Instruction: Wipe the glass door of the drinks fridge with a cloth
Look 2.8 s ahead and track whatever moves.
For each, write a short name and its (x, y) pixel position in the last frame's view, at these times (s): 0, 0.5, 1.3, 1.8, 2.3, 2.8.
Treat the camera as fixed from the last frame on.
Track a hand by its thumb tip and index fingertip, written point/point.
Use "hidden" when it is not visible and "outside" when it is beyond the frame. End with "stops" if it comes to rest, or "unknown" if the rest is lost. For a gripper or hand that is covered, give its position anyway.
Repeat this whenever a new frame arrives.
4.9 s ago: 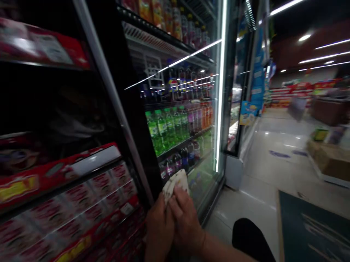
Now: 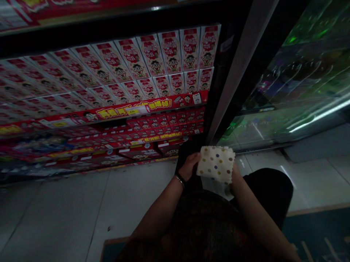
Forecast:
white polka-dot cloth: (216, 164) (210, 165) (210, 154) (221, 126) (207, 152) (212, 142)
left hand: (199, 153)/(204, 156) (202, 161)/(200, 158) (194, 154)/(198, 155) (188, 155)/(192, 156) (185, 152)/(191, 155) (187, 152)/(192, 154)

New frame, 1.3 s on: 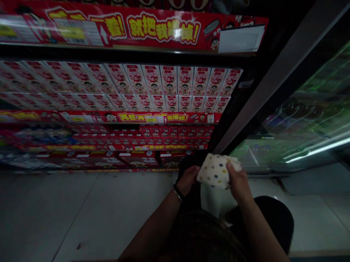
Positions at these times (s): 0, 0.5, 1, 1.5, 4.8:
white polka-dot cloth: (217, 171) (229, 145) (208, 169) (216, 159) outside
left hand: (200, 169)/(202, 170) (193, 169)/(196, 170) (191, 165)/(195, 169) (193, 165)/(196, 169) (223, 129)/(208, 119)
right hand: (229, 163)/(226, 162) (215, 153)/(214, 154) (195, 173)/(195, 173) (207, 167)/(207, 167) outside

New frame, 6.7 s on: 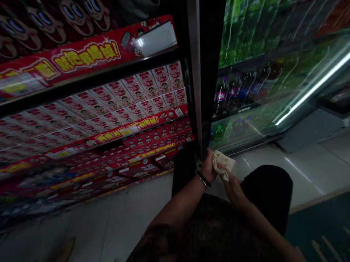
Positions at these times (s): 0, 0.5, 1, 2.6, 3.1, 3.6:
white polka-dot cloth: (223, 164) (223, 171) (215, 171) hidden (198, 171) (196, 167)
right hand: (221, 173)/(217, 167) (239, 160)/(229, 159) (229, 168)/(229, 167) (173, 12)/outside (157, 2)/outside outside

